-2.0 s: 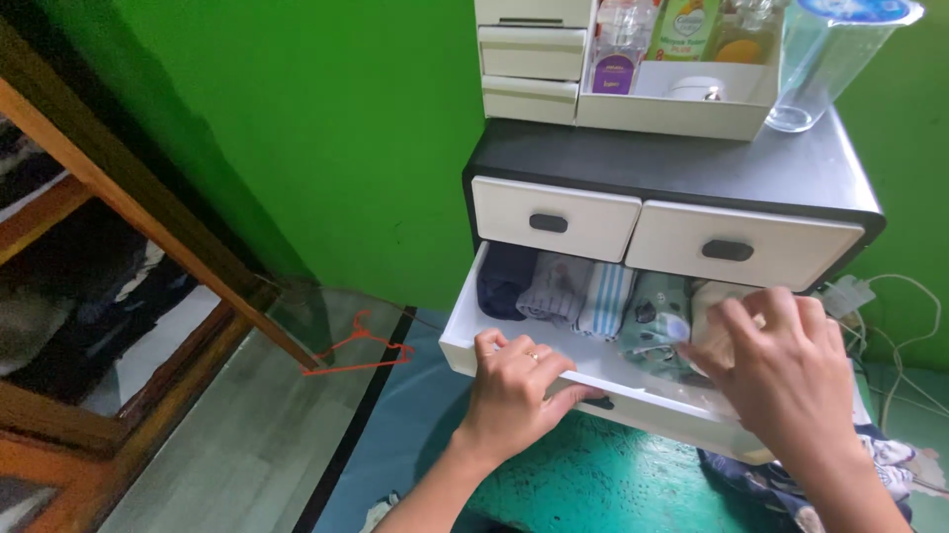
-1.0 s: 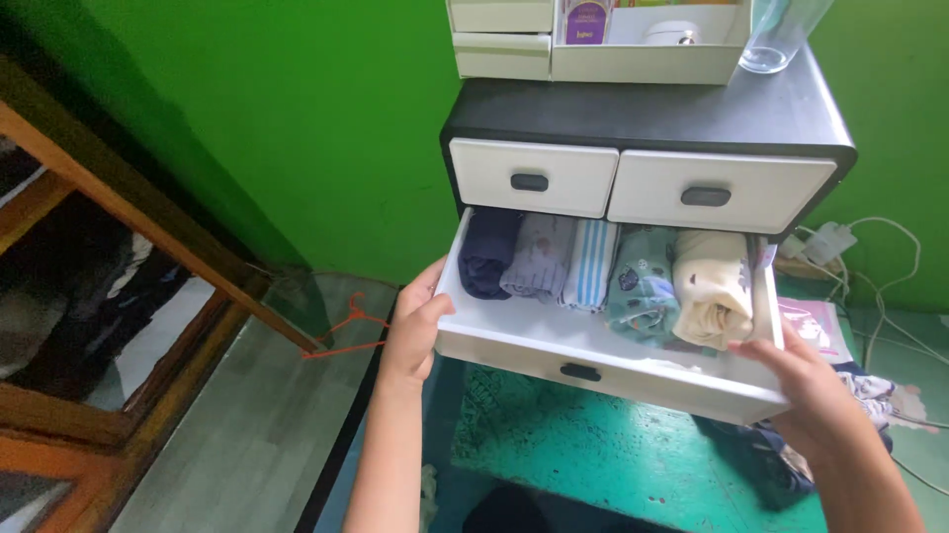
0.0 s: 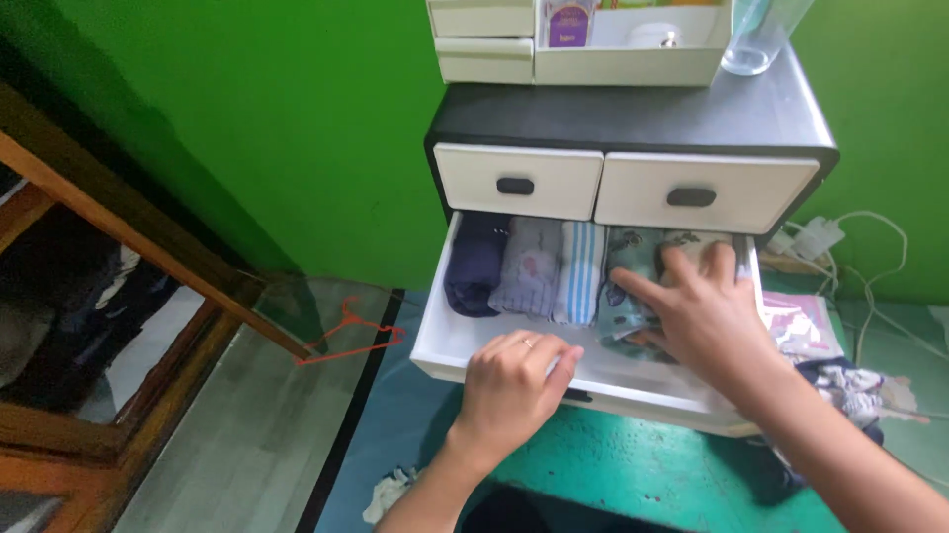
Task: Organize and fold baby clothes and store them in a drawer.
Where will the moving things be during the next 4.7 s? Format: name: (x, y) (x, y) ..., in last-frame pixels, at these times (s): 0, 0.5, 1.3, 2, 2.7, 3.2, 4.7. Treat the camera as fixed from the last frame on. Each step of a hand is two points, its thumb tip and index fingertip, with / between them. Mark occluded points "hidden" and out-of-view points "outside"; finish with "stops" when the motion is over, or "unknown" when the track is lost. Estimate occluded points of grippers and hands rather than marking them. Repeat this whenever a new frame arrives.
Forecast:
wide white plastic drawer: (586, 341) (567, 361) (631, 345) stops
green patterned and cream rolled clothes: (664, 274) (740, 336) outside outside hidden hidden outside
navy and floral baby clothes: (842, 400) (842, 400) (828, 429) outside hidden hidden outside
navy, grey and striped rolled clothes: (526, 269) (526, 269) (526, 269) (526, 269) (526, 269) (526, 269) outside
left hand: (575, 356)/(564, 355) (572, 378)/(569, 370) (831, 483)/(868, 437) outside outside (481, 329)/(482, 274) outside
right hand: (641, 339)/(611, 268) (786, 316)/(768, 250) outside outside outside (547, 374)/(502, 277) outside

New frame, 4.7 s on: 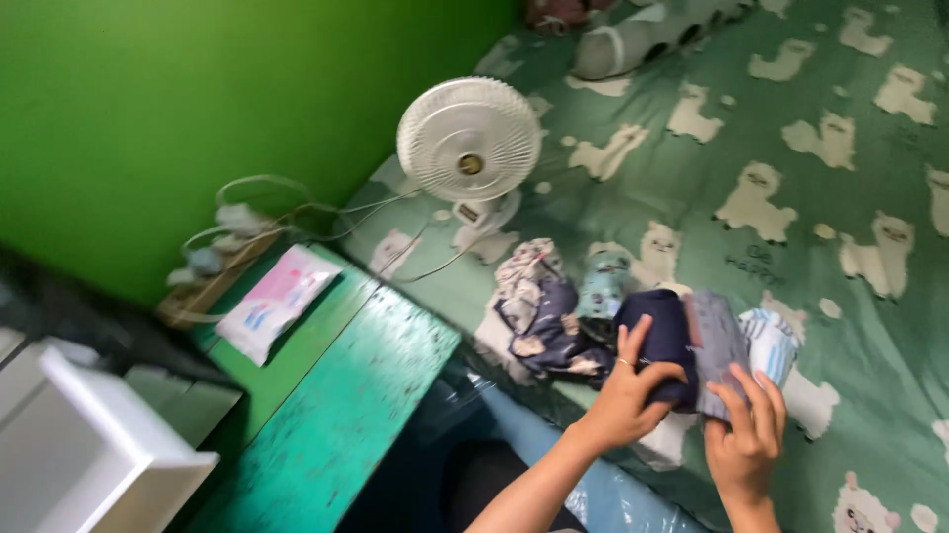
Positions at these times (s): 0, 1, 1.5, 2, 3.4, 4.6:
wide white plastic drawer: (89, 452) (89, 452) (199, 500) (196, 499) outside outside
left hand: (664, 400)/(672, 372) outside outside outside outside (139, 510)/(171, 487)
right hand: (714, 408)/(708, 383) (444, 386)/(423, 352) (370, 364)/(339, 362) unknown

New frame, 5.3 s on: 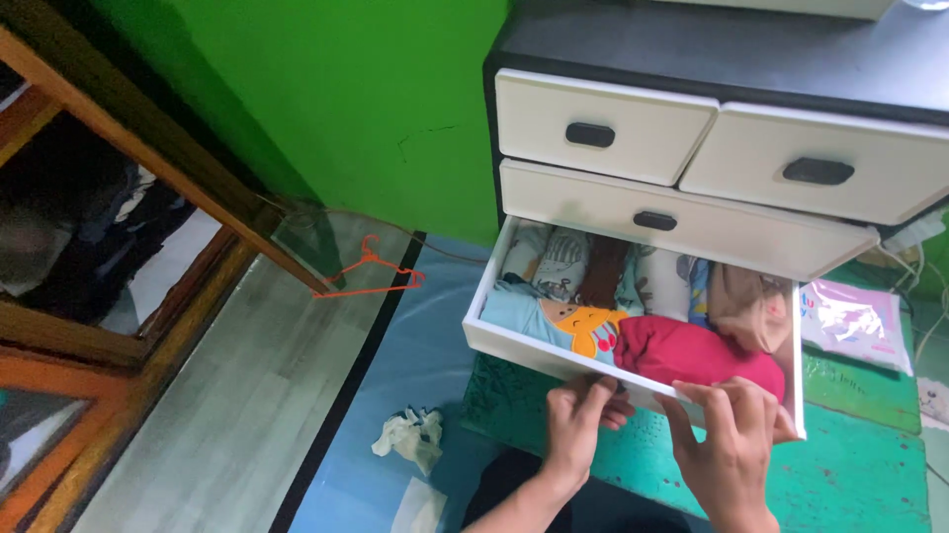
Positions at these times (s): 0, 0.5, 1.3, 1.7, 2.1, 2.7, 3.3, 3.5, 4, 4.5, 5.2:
wide white plastic drawer: (630, 326) (591, 335) stops
light blue garment with orange print: (552, 323) (552, 323) (553, 318) (557, 309) (576, 289) outside outside outside outside hidden hidden
red baby garment: (697, 355) (697, 355) (637, 346) (704, 324) (727, 338) outside outside outside outside outside hidden
left hand: (607, 379)/(621, 395) (604, 402)/(605, 415) (564, 351)/(545, 313) (556, 322)/(556, 285) (552, 252)/(555, 238) outside outside outside outside outside (525, 302)/(500, 276)
right hand: (668, 398)/(685, 384) (658, 421)/(673, 392) (643, 366)/(649, 323) (739, 311)/(732, 275) (779, 320)/(765, 288) outside outside outside outside outside (591, 335)/(611, 281)

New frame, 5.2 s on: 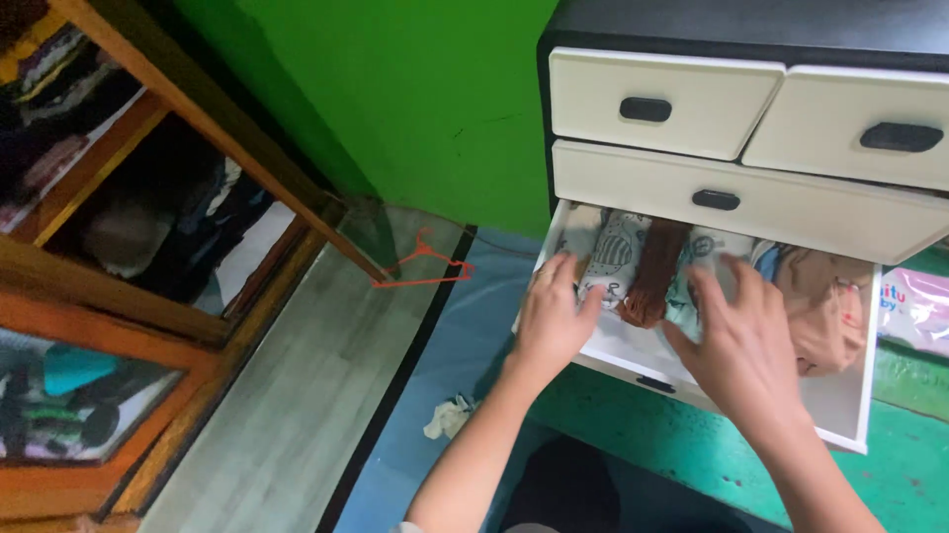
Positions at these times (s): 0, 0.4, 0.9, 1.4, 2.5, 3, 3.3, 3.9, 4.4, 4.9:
white, brown and mint rolled clothes: (635, 266) (626, 245) (631, 246) (620, 257) (842, 432) (864, 426) stops
white garment with navy trim: (716, 255) (693, 250) (699, 244) (715, 261) (945, 454) outside outside outside outside outside
tan and blue baby clothes: (816, 303) (816, 303) (816, 303) (816, 303) (816, 303) (816, 303) (816, 303) (762, 331) (718, 310) (705, 304)
left hand: (599, 287)/(574, 260) (628, 279)/(571, 236) (628, 284)/(575, 218) (605, 253)/(574, 224) (832, 490)/(800, 412) outside/(810, 524) (808, 375)/(750, 317) (785, 346)/(767, 286) (744, 329)/(721, 262) (729, 316)/(700, 264)
right hand: (667, 325)/(695, 272) (634, 320)/(638, 250) (643, 316)/(641, 254) (675, 284)/(679, 237) (878, 528)/(886, 470) (910, 507)/outside (910, 454)/outside (900, 448)/outside outside outside

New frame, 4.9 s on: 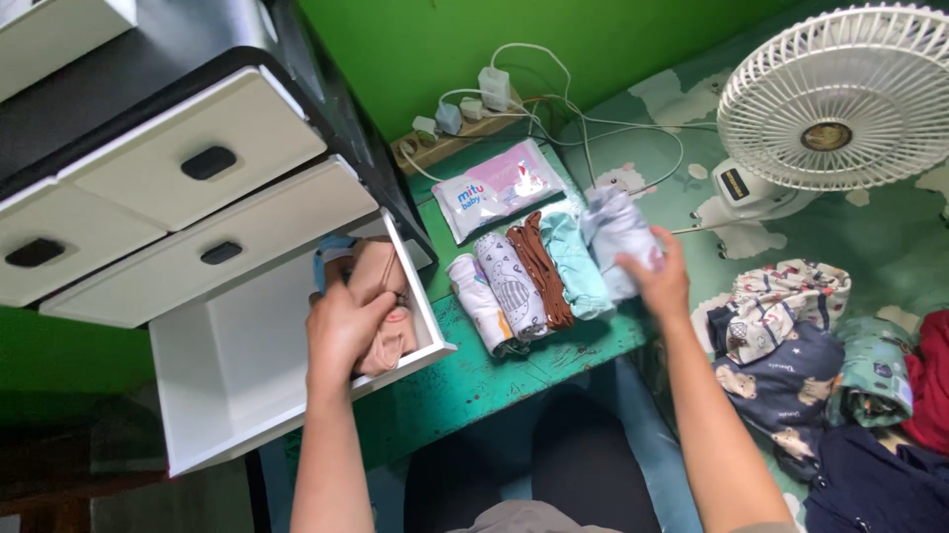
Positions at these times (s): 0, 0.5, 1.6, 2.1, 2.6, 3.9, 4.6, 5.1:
wide white plastic drawer: (282, 355) (282, 355) (282, 355) (297, 363) (299, 340) (290, 291) stops
white garment with navy trim: (620, 237) (685, 257) (677, 264) stops
tan and blue baby clothes: (371, 301) (365, 294) (547, 276) stops
pink baby wipes pack: (498, 190) (498, 190) (498, 190) (498, 190) (525, 202) (413, 375) stops
left hand: (391, 296)/(347, 274) (372, 279)/(333, 249) (576, 318)/(537, 271) (410, 425)/(391, 411) (358, 353)/(353, 321) (377, 386)/(341, 370) (464, 372)/(446, 376) (449, 373)/(448, 368)
right hand: (619, 259)/(651, 229) (682, 277)/(738, 267) (585, 286)/(593, 274) (450, 214)/(453, 200) (506, 208)/(553, 161) (439, 371)/(461, 338) (467, 361)/(467, 351) (475, 355)/(472, 349)

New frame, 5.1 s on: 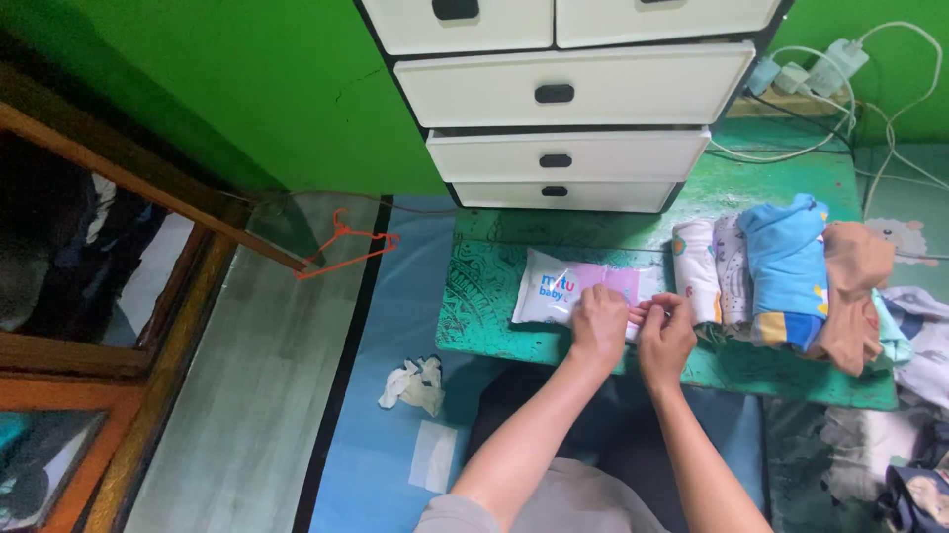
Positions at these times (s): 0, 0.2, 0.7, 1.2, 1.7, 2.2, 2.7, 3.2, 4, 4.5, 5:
left hand: (612, 306)/(611, 302) (633, 307)/(616, 298) (569, 281)/(562, 282) (551, 287)/(548, 285) (550, 284)/(549, 278) (550, 285)/(549, 280) (548, 286)/(549, 281) (544, 294)/(543, 291) (549, 297)/(547, 291) (560, 303)/(560, 289) (557, 300)/(558, 288)
right hand: (658, 303)/(658, 297) (649, 304)/(649, 299) (619, 302)/(626, 298) (580, 297)/(584, 293) (583, 295)/(594, 289) (579, 296)/(582, 289) (583, 294)/(588, 290) (578, 303)/(585, 300) (597, 301)/(606, 294) (598, 301)/(601, 289) (621, 301)/(625, 298)

